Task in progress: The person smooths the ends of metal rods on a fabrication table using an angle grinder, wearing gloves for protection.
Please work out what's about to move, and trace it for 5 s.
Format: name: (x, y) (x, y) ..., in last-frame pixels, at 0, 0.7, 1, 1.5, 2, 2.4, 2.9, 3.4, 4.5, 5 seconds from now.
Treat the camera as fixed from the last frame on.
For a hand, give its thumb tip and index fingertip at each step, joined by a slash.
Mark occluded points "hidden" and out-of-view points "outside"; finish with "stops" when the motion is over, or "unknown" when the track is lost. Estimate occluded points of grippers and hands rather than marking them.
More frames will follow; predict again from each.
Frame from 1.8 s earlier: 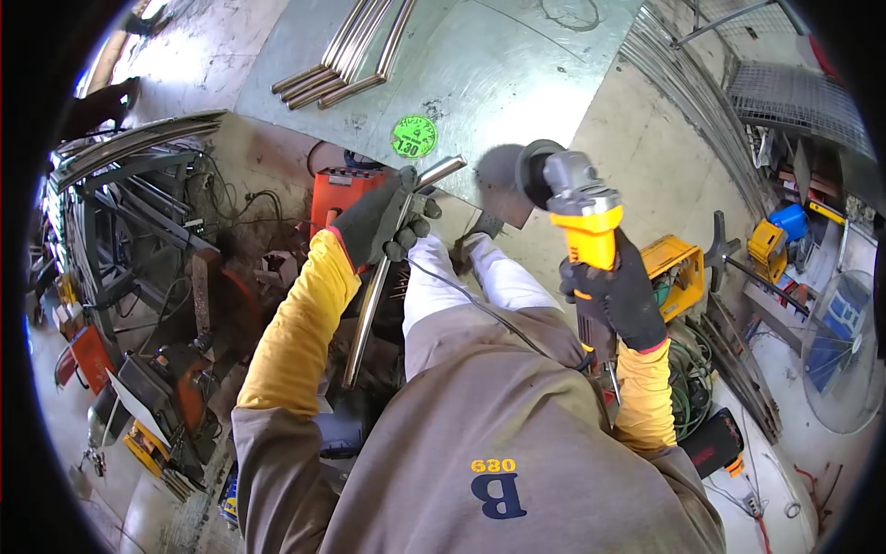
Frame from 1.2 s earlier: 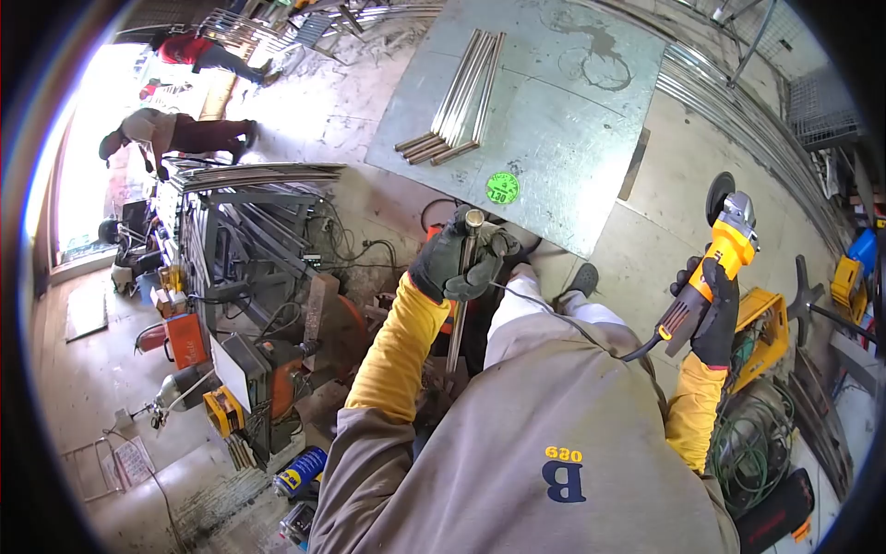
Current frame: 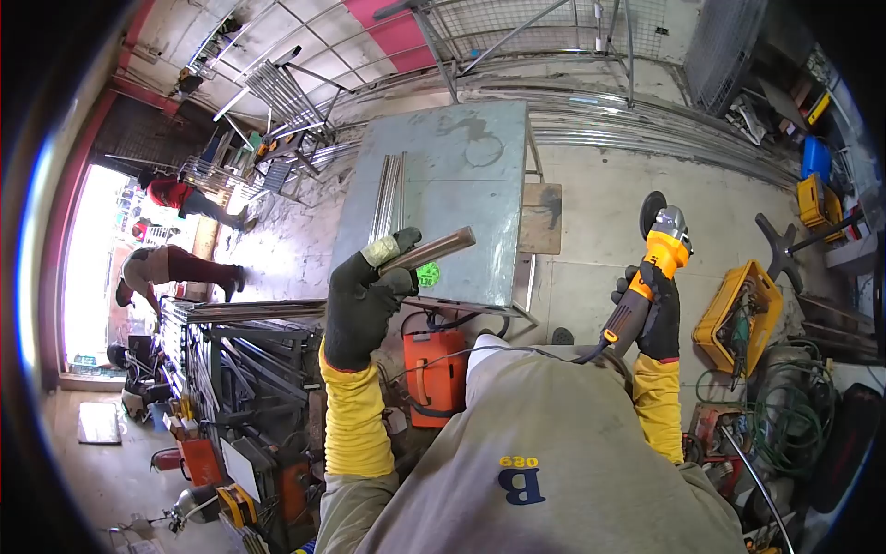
orange angle grinder: (656, 267) (646, 266) (635, 268) (569, 325) (555, 318) (553, 317) (560, 309) (560, 305) (567, 310) (566, 302)
bent steel tube: (392, 266) (353, 259) (420, 239) (470, 275) (468, 277) (459, 288) stops
left hand: (402, 266)/(407, 234) (323, 206)/(345, 191) (430, 231)/(442, 223) (486, 262)/(493, 259) (486, 262)/(493, 257) (490, 255)/(492, 257) (488, 253)/(490, 260) stops
right hand: (649, 269)/(641, 265) (644, 263)/(637, 263) (628, 268)/(625, 267) (569, 328)/(560, 329) (548, 333)/(545, 322) (551, 321)/(539, 325) (562, 310)/(549, 314) (560, 311)/(548, 314) (566, 319)/(558, 312) (569, 305)/(557, 306)

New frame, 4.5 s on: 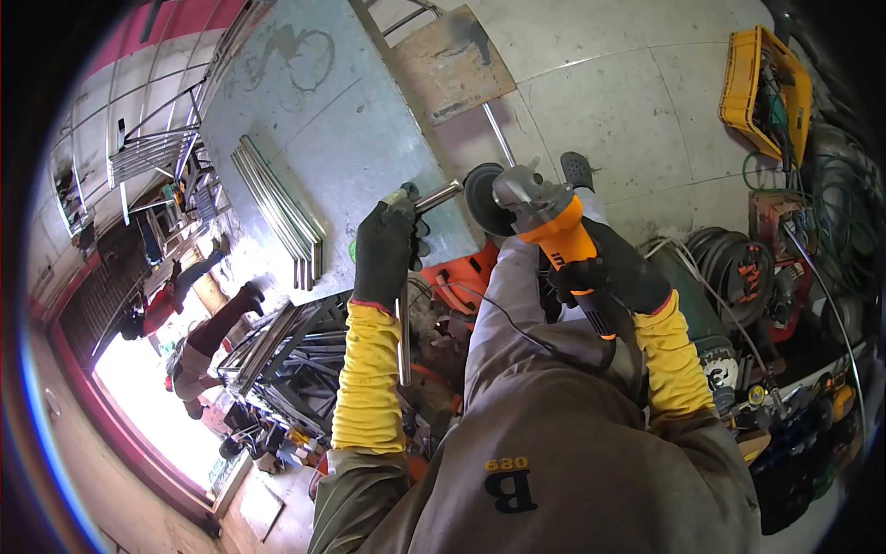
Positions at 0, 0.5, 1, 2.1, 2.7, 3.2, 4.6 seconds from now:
orange angle grinder: (561, 240) (555, 222) (564, 246) (556, 236) (562, 226) (658, 191) (571, 230)
bent steel tube: (401, 266) (404, 265) (404, 263) (404, 263) (392, 266) (290, 357) (399, 230)
left hand: (405, 199)/(414, 195) (406, 203)/(414, 198) (404, 205)/(415, 200) (404, 199)/(415, 198) (388, 204)/(402, 189) (227, 316)/(248, 271) (397, 194)/(400, 185)
right hand: (563, 272)/(549, 238) (560, 240)/(543, 226) (571, 258)/(547, 272) (564, 256)/(548, 254) (565, 243)/(551, 228) (638, 237)/(625, 156) (583, 245)/(565, 240)

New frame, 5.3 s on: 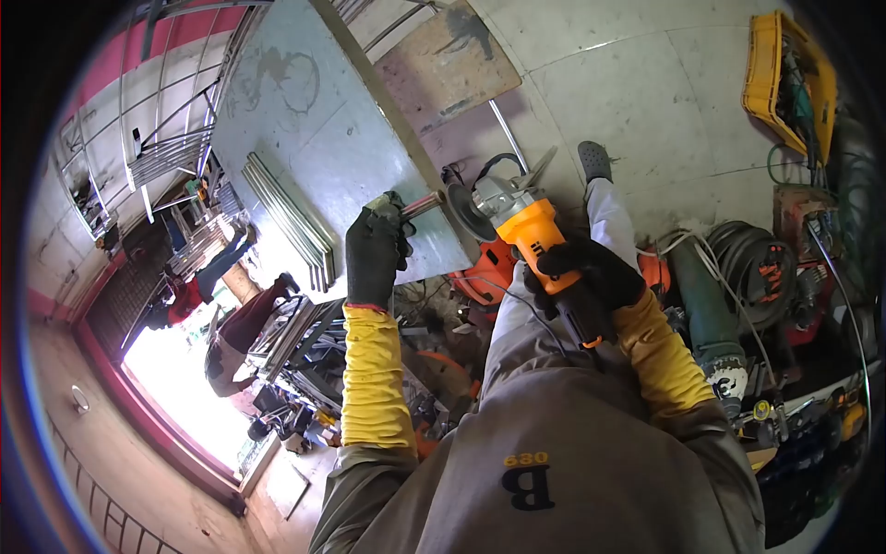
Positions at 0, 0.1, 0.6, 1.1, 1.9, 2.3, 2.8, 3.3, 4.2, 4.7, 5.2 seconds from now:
orange angle grinder: (539, 247) (537, 247) (533, 243) (530, 242) (555, 243) (545, 238) (532, 240) (535, 249) (523, 249) (496, 250) (519, 258)
bent steel tube: (392, 238) (392, 238) (391, 239) (390, 242) (396, 244) (399, 248) (394, 250) (389, 251) (381, 258) (381, 262) (378, 267)
left hand: (382, 204)/(401, 203) (383, 205)/(400, 205) (382, 204)/(400, 204) (389, 208)/(399, 207) (393, 217)/(399, 205) (393, 224)/(398, 204) (390, 213)/(402, 206) (382, 206)/(402, 205) (375, 209)/(397, 201) (373, 208)/(398, 202) (373, 218)/(398, 213)
right hand: (550, 261)/(534, 268) (547, 260)/(531, 269) (543, 259)/(530, 264) (539, 263)/(525, 258) (566, 263)/(546, 252) (557, 247)/(538, 257) (539, 261)/(530, 255) (540, 272)/(528, 248) (515, 294)/(511, 252) (486, 293)/(487, 246) (518, 301)/(507, 256)

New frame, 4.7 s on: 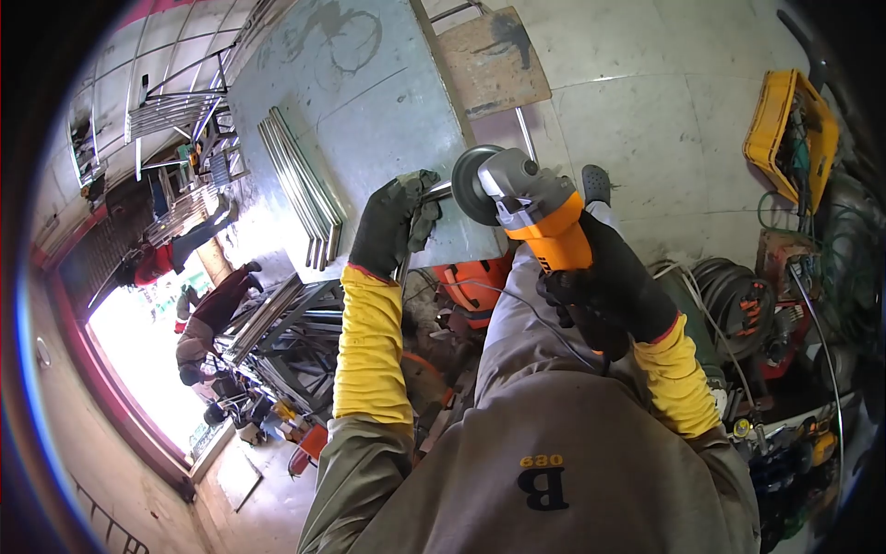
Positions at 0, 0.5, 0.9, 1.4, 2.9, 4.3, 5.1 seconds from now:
orange angle grinder: (554, 235) (561, 250) (585, 252) (637, 233) (609, 240) (587, 244) (589, 247)
bent steel tube: (408, 238) (405, 243) (412, 239) (389, 185) (373, 217) stops
left hand: (414, 180)/(435, 180) (411, 189)/(434, 191) (427, 173)/(439, 169) (375, 205)/(360, 178) (273, 264)/(266, 231) (273, 255)/(267, 223) (272, 242)/(268, 213)
right hand: (545, 274)/(539, 232) (555, 293)/(549, 248) (577, 291)/(575, 256) (627, 263)/(624, 227) (602, 267)/(595, 236) (584, 260)/(575, 242) (578, 275)/(573, 239)

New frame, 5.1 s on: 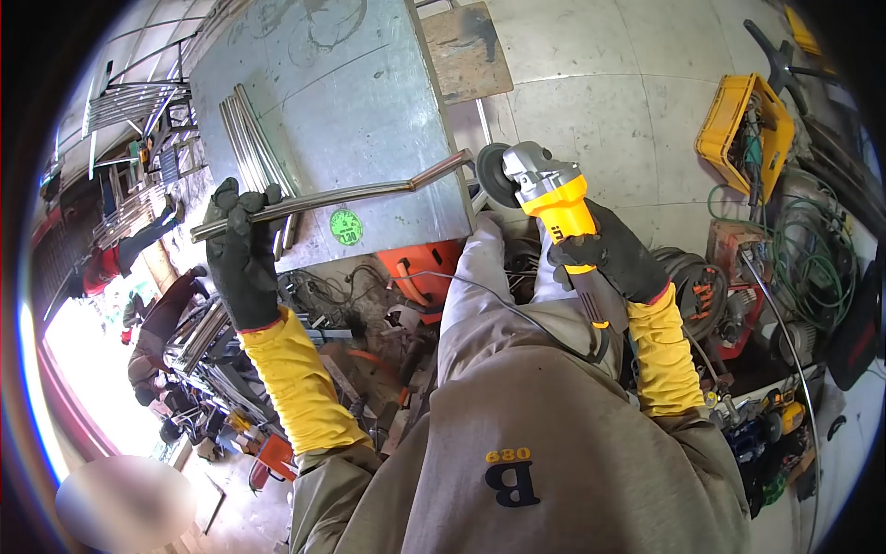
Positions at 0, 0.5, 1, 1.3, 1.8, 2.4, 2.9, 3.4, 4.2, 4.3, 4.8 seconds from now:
orange angle grinder: (565, 222) (569, 213) (566, 210) (562, 217) (559, 209) (560, 213) (560, 209) (557, 204) (552, 207) stops
bent steel tube: (342, 194) (341, 209) (335, 209) (336, 195) (344, 180) (347, 177) (345, 177) (345, 176) (348, 174) stops
left hand: (234, 219)/(229, 188) (247, 264)/(235, 224) (244, 256)/(235, 217) (234, 213)/(232, 183) (236, 175)/(246, 152) (241, 166)/(253, 148) (239, 164)/(253, 148) (241, 165)/(253, 148) (244, 164)/(257, 148) (249, 162)/(263, 146) (256, 156)/(268, 142)
right hand: (558, 247)/(547, 216) (571, 218)/(554, 220) (564, 221)/(551, 214) (556, 239)/(546, 211) (561, 220)/(545, 213) (554, 232)/(542, 212) (556, 221)/(545, 205) (552, 225)/(541, 191) (543, 229)/(533, 200) (546, 229)/(540, 201) (543, 229)/(532, 204)

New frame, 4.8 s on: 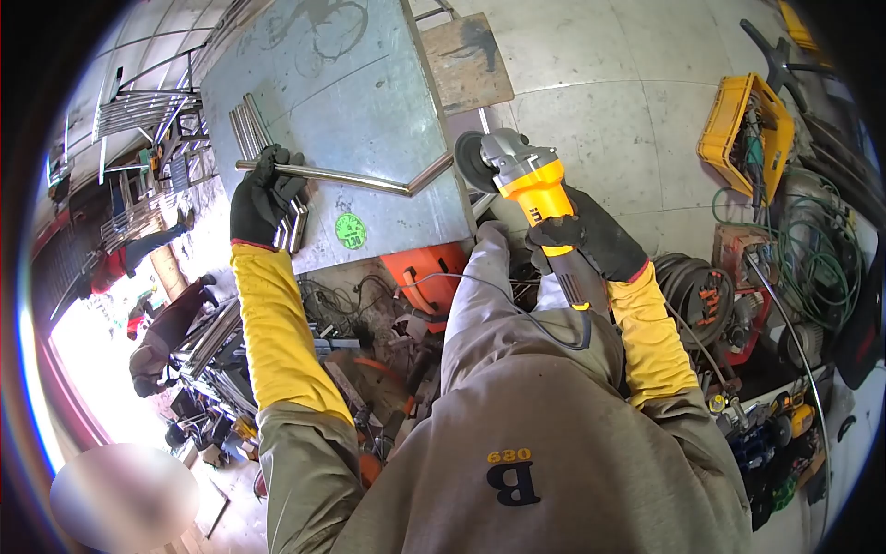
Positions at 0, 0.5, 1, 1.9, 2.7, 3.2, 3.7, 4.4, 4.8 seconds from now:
orange angle grinder: (544, 208) (543, 211) (553, 222) (558, 206) (556, 190) (551, 189) (558, 184) (633, 206) (646, 229)
bent steel tube: (356, 179) (356, 168) (348, 174) (387, 122) (386, 120) (383, 120) (381, 120) (361, 123) (245, 185)
left hand: (264, 162)/(276, 149) (272, 133)/(287, 123) (300, 110)/(292, 113) (401, 131)/(402, 108) (404, 134)/(402, 102) (405, 137)/(401, 104) (405, 139)/(403, 103) (460, 142)/(440, 106) (269, 207)/(255, 181)
right hand: (538, 227)/(528, 205) (539, 230)/(528, 207) (548, 238)/(536, 214) (566, 216)/(545, 197) (556, 208)/(534, 181) (552, 207)/(533, 177) (559, 207)/(540, 179) (611, 235)/(611, 200) (616, 262)/(622, 214)

